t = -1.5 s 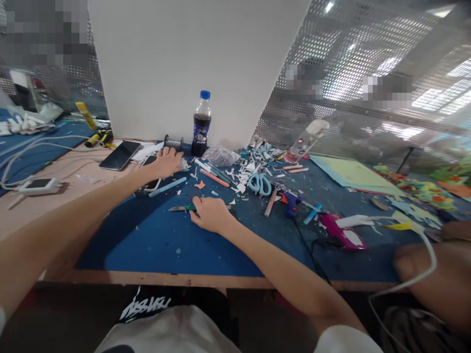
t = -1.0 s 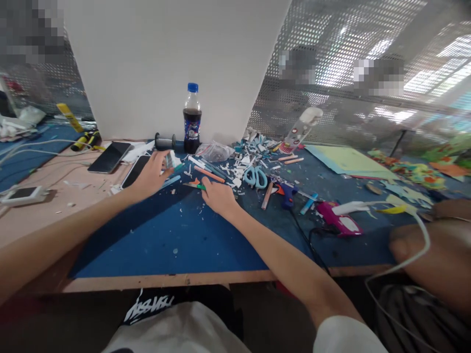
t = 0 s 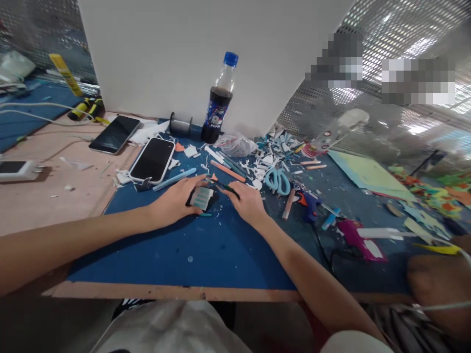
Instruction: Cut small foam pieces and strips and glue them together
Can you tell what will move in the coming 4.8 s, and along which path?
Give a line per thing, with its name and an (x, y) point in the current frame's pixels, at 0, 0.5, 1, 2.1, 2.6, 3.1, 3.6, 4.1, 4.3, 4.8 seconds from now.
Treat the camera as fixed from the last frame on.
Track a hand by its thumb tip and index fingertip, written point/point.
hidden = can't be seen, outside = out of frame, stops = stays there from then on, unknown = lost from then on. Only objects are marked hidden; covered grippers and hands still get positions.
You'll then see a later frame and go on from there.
green craft knife: (229, 188) (236, 186) (237, 184) (234, 185) (240, 192) stops
orange marker pen: (228, 172) (228, 172) (228, 172) (228, 172) (227, 166) (259, 167) (263, 184) (254, 244) (253, 248) (249, 203)
orange triangular foam piece: (180, 148) (180, 148) (180, 148) (185, 149) (197, 165) (211, 185) (230, 210) stops
left hand: (201, 209)/(208, 176) (199, 211)/(202, 174) (195, 193)/(203, 174) (190, 147)/(181, 141) (185, 143)/(189, 142) (225, 206)/(233, 205) (230, 212)/(223, 205) (226, 236)/(207, 238) (222, 240)/(207, 240) (212, 246)/(201, 240)
right hand: (225, 188)/(225, 190) (232, 185)/(228, 182) (230, 182)/(232, 180) (237, 177)/(240, 173) (230, 172)/(224, 165) (259, 155)/(252, 153) (267, 172)/(250, 187) (244, 244)/(248, 253) (251, 270)/(247, 257) (233, 208)/(240, 205)

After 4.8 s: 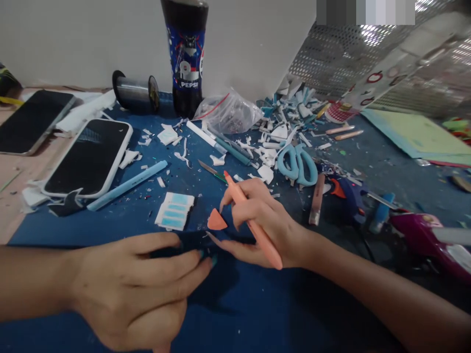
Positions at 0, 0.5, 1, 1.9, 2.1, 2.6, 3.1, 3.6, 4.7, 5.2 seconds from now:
orange marker pen: (252, 222) (246, 211) (270, 199) (258, 195) (259, 195) (258, 196) (256, 199) (255, 199) (255, 196) (251, 213)
orange triangular foam piece: (216, 221) (221, 210) (222, 210) (219, 211) (219, 212) (220, 212) (219, 212) (219, 212) (223, 208) (223, 208)
left hand: (174, 341)/(168, 296) (184, 277)/(176, 266) (198, 283)/(192, 257) (198, 267)/(190, 261) (196, 266)/(189, 260) (198, 267)/(191, 260) (192, 265)/(189, 260) (195, 263)/(189, 259) (177, 222)/(182, 236) (180, 224)/(193, 224)
right hand: (224, 232)/(234, 229) (226, 223)/(226, 218) (244, 182)/(224, 186) (228, 196)/(225, 206) (227, 197)/(226, 209) (225, 198)/(224, 213) (219, 204)/(221, 214) (220, 202)/(220, 214) (263, 184)/(239, 193) (248, 203)/(235, 213)

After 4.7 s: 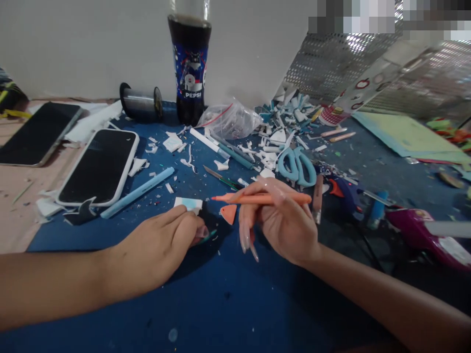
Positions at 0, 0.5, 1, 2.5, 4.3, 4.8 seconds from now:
green craft knife: (229, 182) (229, 182) (229, 182) (229, 182) (268, 140) (270, 141)
orange marker pen: (261, 199) (257, 215) (252, 208) (194, 157) (183, 166) (183, 166)
clear zip bag of pins: (232, 121) (232, 121) (232, 121) (232, 121) (238, 104) (238, 107)
left hand: (189, 226)/(194, 240) (194, 228)/(205, 228) (194, 221)/(203, 219) (145, 141)/(151, 151) (235, 133)/(235, 125) (236, 134)/(236, 126)
right hand: (272, 188)/(249, 197) (259, 206)/(246, 216) (249, 201)/(250, 214) (261, 131)/(246, 144) (272, 137)/(275, 150) (276, 138)/(276, 153)

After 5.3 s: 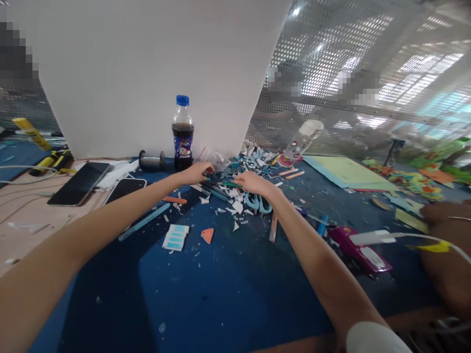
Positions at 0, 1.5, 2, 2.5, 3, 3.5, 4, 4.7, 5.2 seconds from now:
green craft knife: (232, 183) hidden (223, 185) (224, 187) (224, 189) (250, 192) (242, 199) (236, 197) (219, 207)

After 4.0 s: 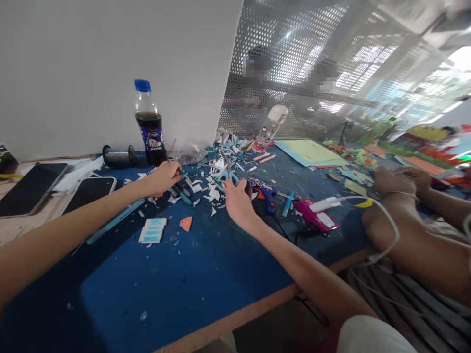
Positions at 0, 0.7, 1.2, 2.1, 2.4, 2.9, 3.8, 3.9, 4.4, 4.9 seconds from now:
green craft knife: (219, 184) (211, 183) (194, 194) (187, 191) (187, 191) (187, 191) (197, 179) (191, 180) (184, 180) (156, 199)
left hand: (181, 176)/(180, 173) (173, 180)/(175, 176) (171, 178)/(181, 173) (172, 179)/(182, 174) (174, 182)/(183, 174) (178, 182)/(184, 175) (172, 168)/(185, 162) (161, 166)/(170, 152) (139, 180)/(141, 163) (159, 192)/(163, 187)
right hand: (229, 190)/(224, 185) (227, 189)/(221, 191) (200, 200)/(204, 219) (188, 198)/(190, 215) (187, 197)/(190, 216) (187, 192)/(188, 210) (197, 178)/(207, 189) (188, 180)/(197, 191) (190, 180)/(195, 188) (161, 205)/(172, 209)

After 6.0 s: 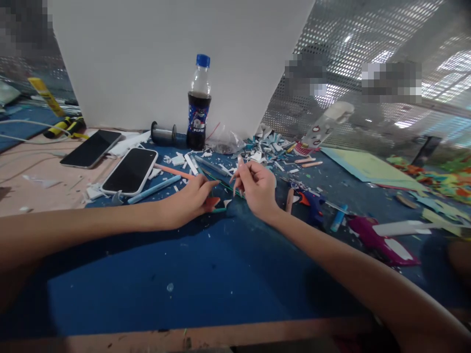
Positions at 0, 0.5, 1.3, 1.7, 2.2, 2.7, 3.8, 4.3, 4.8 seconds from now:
orange triangular foam piece: (212, 203) (197, 185) (196, 201) (196, 204) (196, 205) hidden (198, 201) (197, 194) (197, 198)
left hand: (215, 200)/(219, 184) (197, 187)/(202, 183) (202, 199)/(199, 199) (200, 204)/(199, 200) (201, 202)/(192, 206) (198, 199)/(190, 207) (205, 208)/(201, 195) (203, 196)/(207, 188) (201, 202)/(209, 194)
right hand: (240, 161)/(238, 179) (230, 181)/(225, 195) (205, 201)/(212, 215) (206, 201)/(213, 217) (204, 202)/(211, 218) (205, 206)/(212, 224) (207, 199)/(213, 214) (210, 188)/(212, 204) (206, 196)/(214, 209)

